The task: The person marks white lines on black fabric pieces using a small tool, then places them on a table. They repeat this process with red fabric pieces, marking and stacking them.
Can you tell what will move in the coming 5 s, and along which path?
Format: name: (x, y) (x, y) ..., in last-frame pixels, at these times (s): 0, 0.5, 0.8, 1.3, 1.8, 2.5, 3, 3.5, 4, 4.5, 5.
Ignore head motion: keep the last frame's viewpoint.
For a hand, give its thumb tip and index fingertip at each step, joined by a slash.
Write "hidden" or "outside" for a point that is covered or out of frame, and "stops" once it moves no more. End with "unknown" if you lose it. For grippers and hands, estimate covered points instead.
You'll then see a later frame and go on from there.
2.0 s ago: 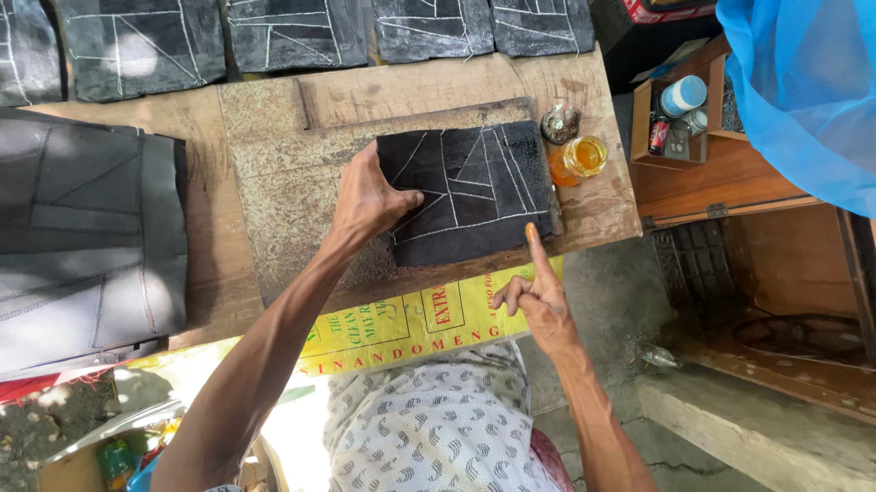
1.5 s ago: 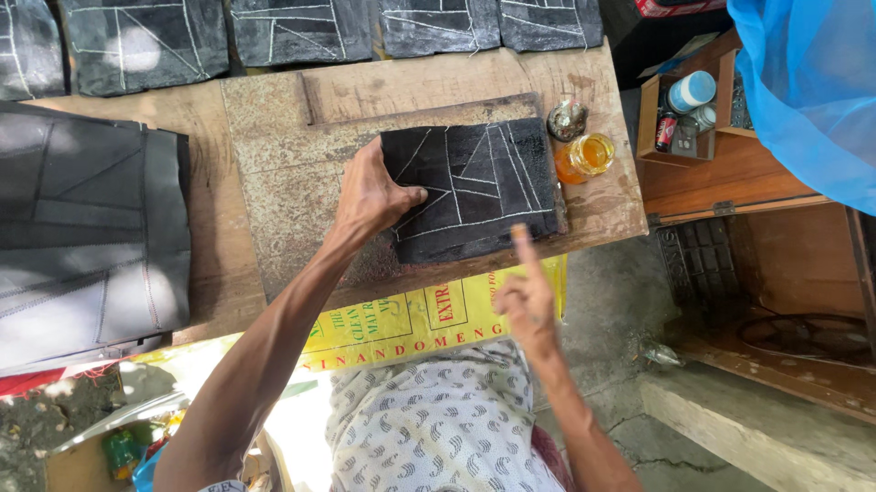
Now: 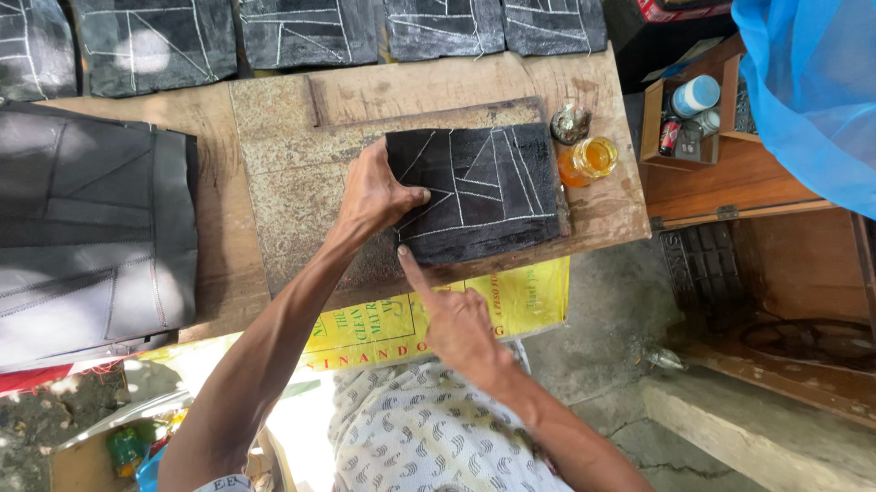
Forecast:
black patchwork fabric piece with white stitching: (474, 194) (472, 191) (475, 190) (478, 196) (472, 191) outside outside outside outside stops
black patchwork fabric piece with white stitching: (90, 230) (90, 230) (90, 230) (90, 230) (90, 230) (90, 230) (90, 230) (90, 230) (90, 230) outside (280, 300)
left hand: (425, 194)/(402, 163) (426, 192)/(407, 155) (426, 191)/(400, 161) (430, 193)/(414, 154) (427, 194)/(414, 154) outside outside outside (206, 119)/(194, 96) (78, 287)/outside (254, 297)/(251, 296)
right hand: (437, 319)/(418, 253) (491, 321)/(478, 258) (509, 321)/(487, 255) (436, 328)/(417, 254) (544, 279)/(510, 236) (516, 276)/(524, 228) unknown

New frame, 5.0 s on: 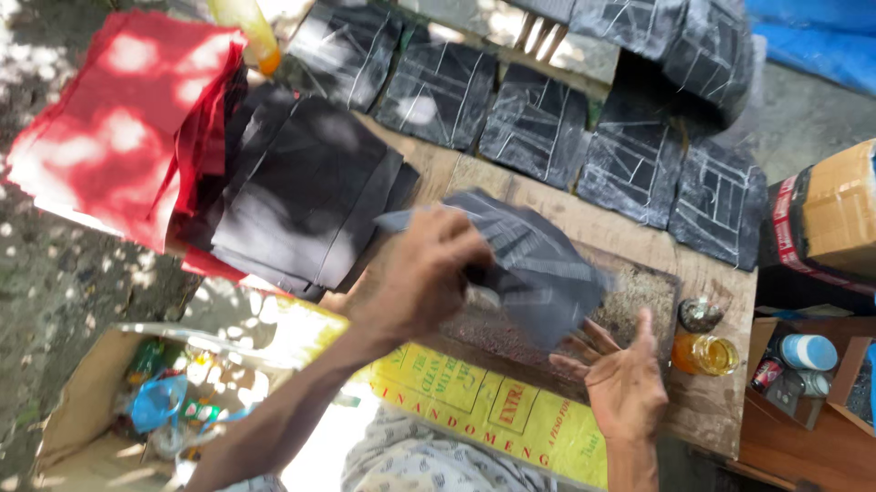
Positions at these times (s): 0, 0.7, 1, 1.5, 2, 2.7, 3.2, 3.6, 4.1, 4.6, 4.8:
black patchwork fabric piece with white stitching: (513, 267) (561, 310) (587, 294) (597, 305) (592, 290) (598, 293) (597, 294) (599, 291) stops
left hand: (471, 263)/(476, 260) (575, 306)/(597, 265) (598, 296)/(625, 255) (601, 306)/(634, 256) (603, 292)/(617, 249) (602, 312)/(636, 250) (591, 304)/(628, 252) stops
right hand: (641, 344)/(648, 307) (688, 365)/(720, 335) (727, 376)/(715, 336) (741, 379)/(736, 340) (669, 392)/(711, 368) (615, 414)/(656, 369) (583, 406)/(620, 357) (603, 400)/(636, 352) (557, 387)/(581, 330) (611, 393)/(646, 343) (555, 391)/(575, 329)

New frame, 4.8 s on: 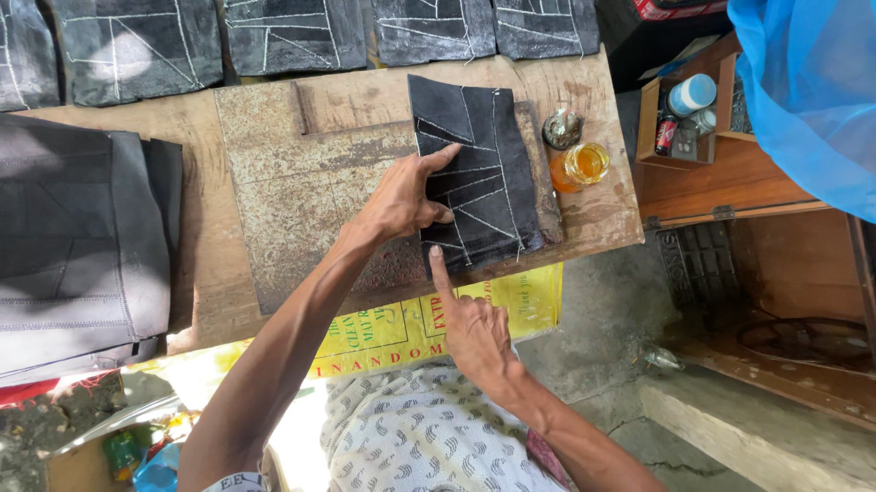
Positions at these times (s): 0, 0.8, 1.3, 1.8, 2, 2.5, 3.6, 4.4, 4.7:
black patchwork fabric piece with white stitching: (475, 175) (472, 181) (432, 184) (448, 193) (455, 197) (464, 205) (464, 205) (469, 204) (472, 206)
left hand: (446, 223)/(454, 143) (446, 225)/(451, 144) (458, 299)/(424, 205) (385, 187)/(384, 155) (399, 208)/(406, 149) (409, 218)/(413, 153) stops
right hand: (467, 317)/(452, 252) (513, 300)/(508, 248) (560, 264)/(585, 209) (518, 261)/(507, 224) (621, 202)/(602, 165) (625, 185)/(602, 149) (505, 306)/(522, 232) (512, 290)/(513, 221) (428, 331)/(412, 262)

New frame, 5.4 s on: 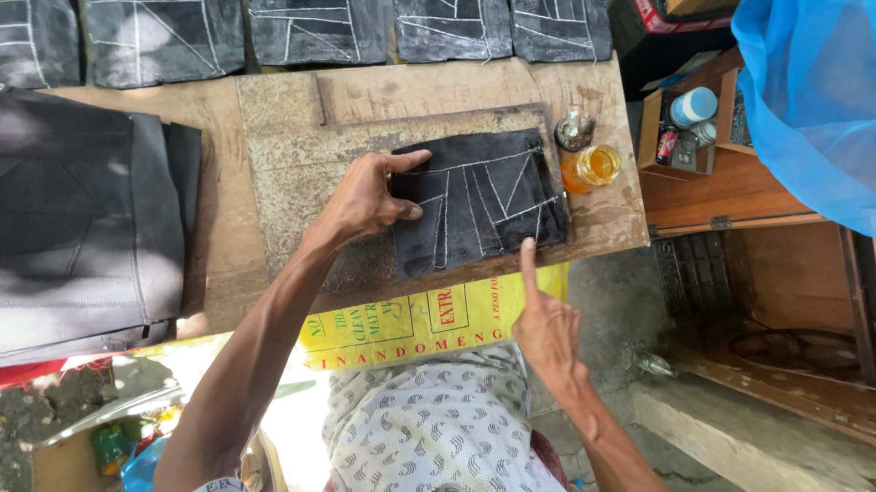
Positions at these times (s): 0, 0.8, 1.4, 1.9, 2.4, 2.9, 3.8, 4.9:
black patchwork fabric piece with white stitching: (478, 201) (475, 205) (479, 202) (475, 209) (478, 204) (478, 207) (465, 177) (469, 174)
left hand: (417, 219)/(429, 156) (415, 218)/(427, 154) (419, 218)/(430, 153) (415, 221)/(424, 157) (418, 220)/(428, 157) (450, 181)/(443, 165) (450, 221)/(443, 175) (440, 222)/(446, 170)
right hand: (526, 313)/(528, 250) (543, 281)/(538, 220) (640, 190)/(614, 180) (449, 308)/(453, 234) (447, 326)/(418, 279) (631, 208)/(599, 177) (647, 219)/(626, 199) (506, 293)/(522, 228)

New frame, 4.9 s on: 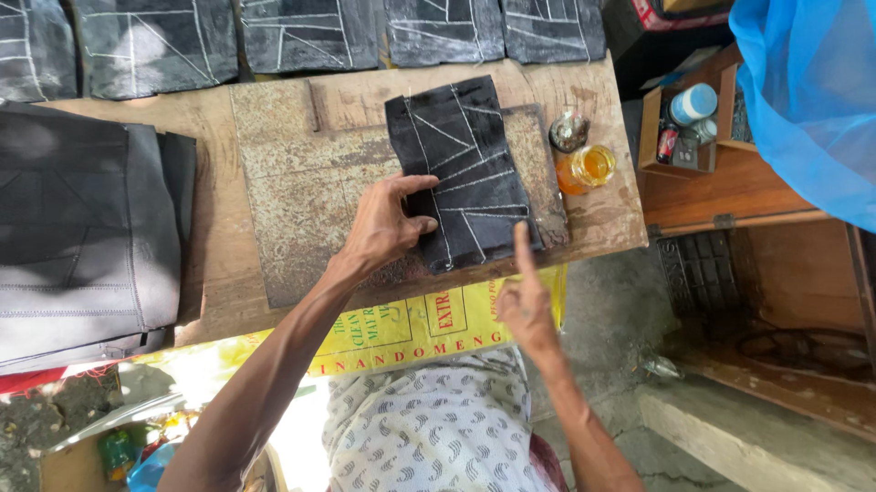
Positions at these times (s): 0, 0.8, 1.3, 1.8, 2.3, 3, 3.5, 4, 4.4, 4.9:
black patchwork fabric piece with white stitching: (461, 174) (464, 171) (460, 169) (458, 167) (465, 169) (445, 179) (441, 184) (453, 198) stops
left hand: (434, 222)/(438, 170) (430, 225)/(435, 176) (431, 223)/(436, 174) (427, 223)/(433, 173) (427, 224)/(432, 176) (415, 241)/(346, 182) (391, 175)/(382, 127) (411, 211)/(385, 175) (416, 209)/(384, 164) (417, 207)/(381, 163)
right hand: (502, 292)/(516, 227) (484, 311)/(469, 258) (554, 286)/(538, 219) (537, 292)/(533, 221) (467, 307)/(441, 244) (496, 256)/(503, 186) (568, 208)/(547, 171) (620, 182)/(593, 154) (639, 205)/(611, 189) (514, 300)/(537, 232)

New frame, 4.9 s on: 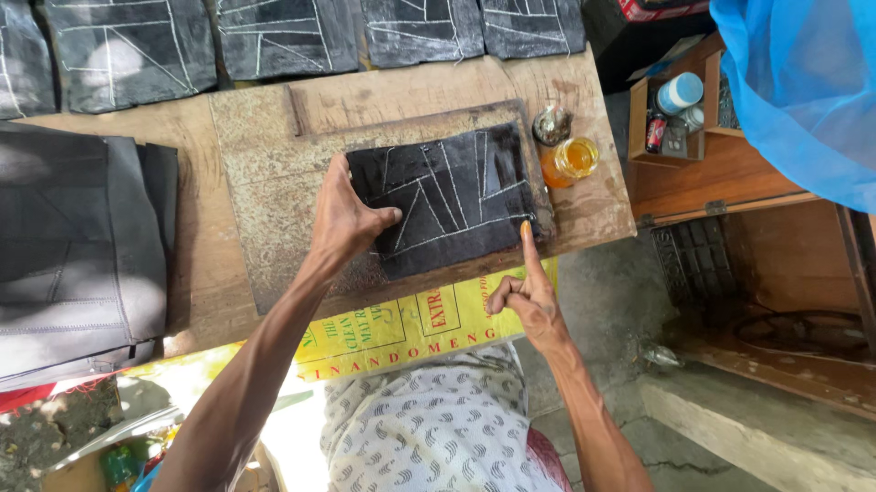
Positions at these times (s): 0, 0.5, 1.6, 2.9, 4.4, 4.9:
black patchwork fabric piece with white stitching: (445, 200) (447, 193) (442, 197) (445, 201) outside outside
left hand: (404, 206)/(365, 163) (403, 206)/(360, 169) (395, 210)/(357, 170) (395, 214)/(355, 176) outside outside
right hand: (507, 295)/(527, 227) (462, 310)/(469, 250) (435, 315)/(417, 253) (438, 335)/(394, 277) (498, 237)/(487, 228) unknown

